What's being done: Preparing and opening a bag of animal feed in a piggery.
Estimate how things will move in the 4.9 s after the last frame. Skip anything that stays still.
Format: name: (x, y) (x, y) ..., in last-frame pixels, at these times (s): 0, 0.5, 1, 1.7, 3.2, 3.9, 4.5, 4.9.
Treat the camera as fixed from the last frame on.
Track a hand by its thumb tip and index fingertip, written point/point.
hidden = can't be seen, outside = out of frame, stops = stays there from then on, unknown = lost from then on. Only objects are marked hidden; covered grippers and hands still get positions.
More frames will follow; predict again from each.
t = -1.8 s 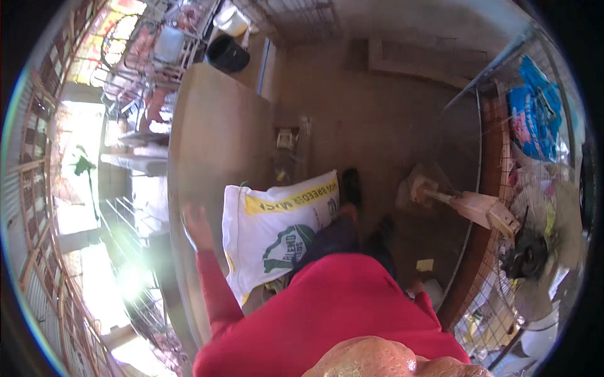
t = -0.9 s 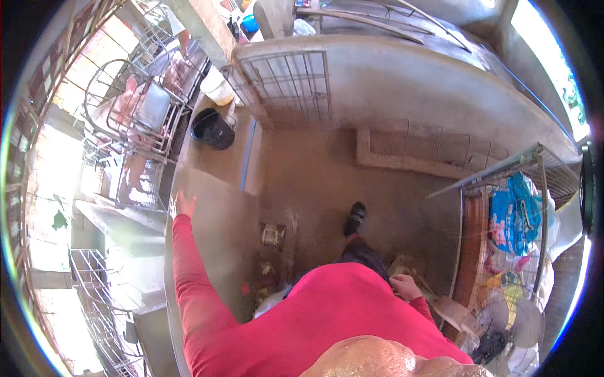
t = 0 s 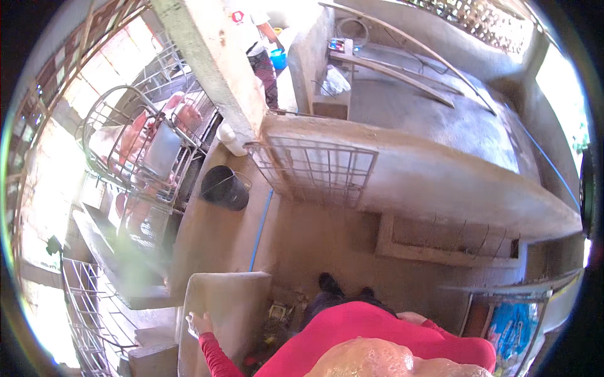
left hand: (206, 315)/(191, 313) (207, 318)/(190, 316) (207, 320)/(191, 318) (207, 317)/(191, 315) (187, 257)/(179, 260) (197, 261)/(196, 270) (180, 237)/(183, 243) (173, 199)/(177, 204)
right hand: (394, 317)/(388, 319) (386, 296)/(383, 303) (385, 296)/(381, 303) (380, 289)/(376, 298) (393, 248)/(395, 250) (227, 181)/(232, 180) (248, 136)/(247, 136) (258, 119)/(261, 123)

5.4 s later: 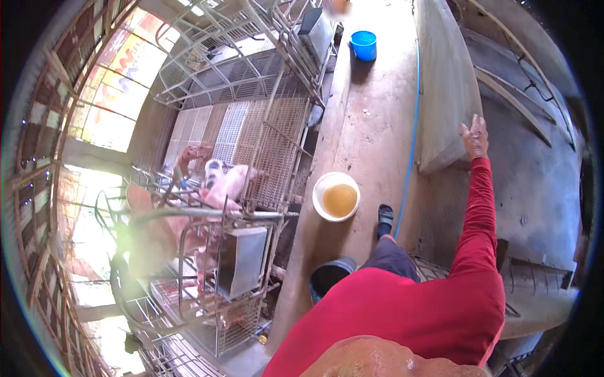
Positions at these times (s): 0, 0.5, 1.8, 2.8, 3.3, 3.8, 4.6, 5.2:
left hand: (312, 308)/(314, 309) (315, 274)/(316, 275) (327, 107)/(326, 112) (371, 22)/(371, 23) outside outside stops
right hand: (463, 124)/(475, 114) (472, 127)/(480, 113) (475, 89)/(481, 101) (474, 92)/(485, 105) (478, 79)/(489, 86) (475, 38)/(478, 41) (457, 49)/(459, 53) (449, 48)/(449, 51)

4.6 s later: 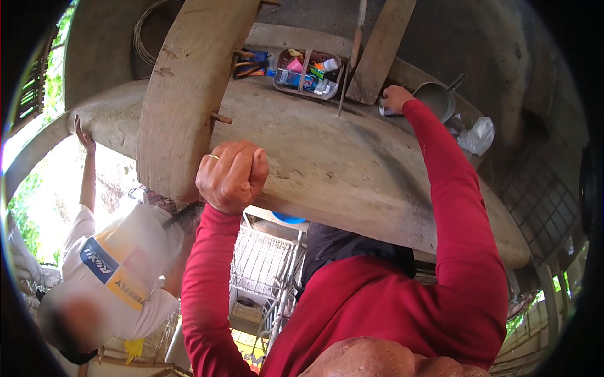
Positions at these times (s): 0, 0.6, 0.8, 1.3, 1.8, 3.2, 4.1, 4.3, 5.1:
thin metal scalpel: hidden hidden hidden hidden hidden (340, 240) (259, 179) (256, 171) hidden
slim green tool case: (316, 73) (316, 73) (316, 73) (316, 73) (321, 76) (397, 283) (396, 128) (346, 100) hidden
left hand: (257, 147)/(253, 153) (272, 162)/(267, 166) (278, 167)/(273, 165) (274, 170)/(266, 169) (267, 171)/(262, 169) (333, 259)/(342, 225) (268, 157)/(260, 148) (273, 159)/(265, 149) (257, 150)/(258, 131)
right hand: (385, 103)/(387, 98) (343, 89)/(346, 91) (339, 89)/(340, 94) (322, 83)/(325, 86) (320, 83)/(323, 83) (405, 264)/(404, 246) (405, 135)/(410, 141) (351, 107)/(356, 115) (440, 204)/(431, 192)

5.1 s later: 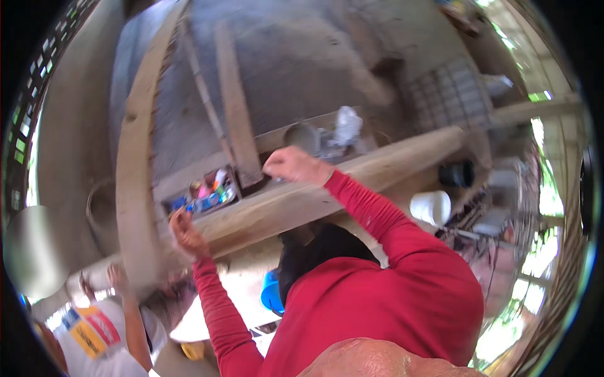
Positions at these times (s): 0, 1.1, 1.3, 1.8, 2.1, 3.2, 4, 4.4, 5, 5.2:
thin metal scalpel: hidden (459, 236) (456, 233) (462, 233) (465, 238) (496, 192) (505, 175) (508, 163) (509, 153) (511, 147)
left hand: (182, 220)/(179, 211) (435, 220)/(440, 217) (449, 192)/(451, 188) (484, 175)/(485, 175) (496, 185)/(496, 184) (542, 117)/(542, 111) (543, 130)/(543, 126) (536, 135)/(536, 131) (534, 122)/(534, 118) (536, 110)/(536, 106)
right hand: (270, 169)/(269, 171) (455, 239)/(449, 238) (453, 234)/(450, 234) (460, 234)/(457, 234) (464, 241)/(460, 240) (496, 194)/(494, 195) (505, 177)/(504, 178) (508, 164)/(506, 165) (510, 156)/(509, 157) (512, 149)/(511, 151)

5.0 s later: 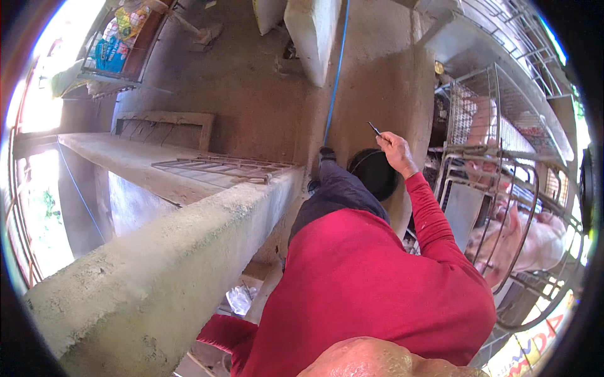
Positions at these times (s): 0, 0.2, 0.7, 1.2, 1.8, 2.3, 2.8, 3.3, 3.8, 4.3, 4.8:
white feed sack with green and yellow print: (269, 13) (269, 13) (269, 13) (269, 13) (269, 13) (269, 13) (269, 13) (269, 13) (269, 13) outside outside
thin metal scalpel: (376, 130) (368, 104) outside outside outside outside outside outside outside outside outside
left hand: (199, 297)/(185, 289) (148, 295)/(136, 289) (107, 278)/(101, 278) (229, 152)/(230, 152) (196, 110)/(199, 112) (197, 74)/(198, 78) (161, 52)/(163, 56) (166, 39)/(167, 42) outside outside outside
right hand: (380, 139)/(382, 140) (372, 112)/(375, 112) (321, 4)/(324, 8) outside outside outside outside outside outside outside outside

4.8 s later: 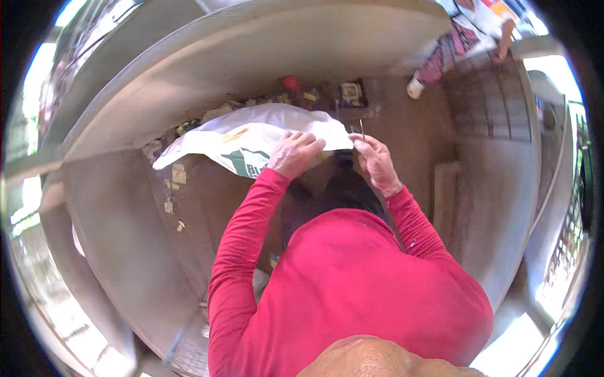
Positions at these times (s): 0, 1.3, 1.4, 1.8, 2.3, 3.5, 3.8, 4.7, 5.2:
white feed sack with green and yellow print: (255, 139) (267, 153) (262, 155) (284, 185) (288, 184) (287, 184) (285, 184) (287, 183) (291, 185)
thin metal scalpel: (362, 131) (350, 159) (351, 158) (343, 160) (343, 166) (327, 178) (327, 181) (343, 170) (334, 168)
left hand: (313, 151)/(322, 144) (336, 162)/(339, 159) (329, 158)/(334, 159) (316, 149)/(311, 143) (322, 170)/(329, 160) (318, 167)/(316, 164) (318, 166)/(315, 161) (323, 162)/(324, 155) (320, 151)/(320, 151)
right hand: (358, 148)/(352, 143) (341, 171)/(361, 153) (336, 168)/(359, 153) (329, 177)/(349, 165) (331, 178)/(348, 165) (318, 200)/(323, 190) (321, 200)/(322, 195) (327, 172)/(325, 165) (328, 172)/(327, 165)

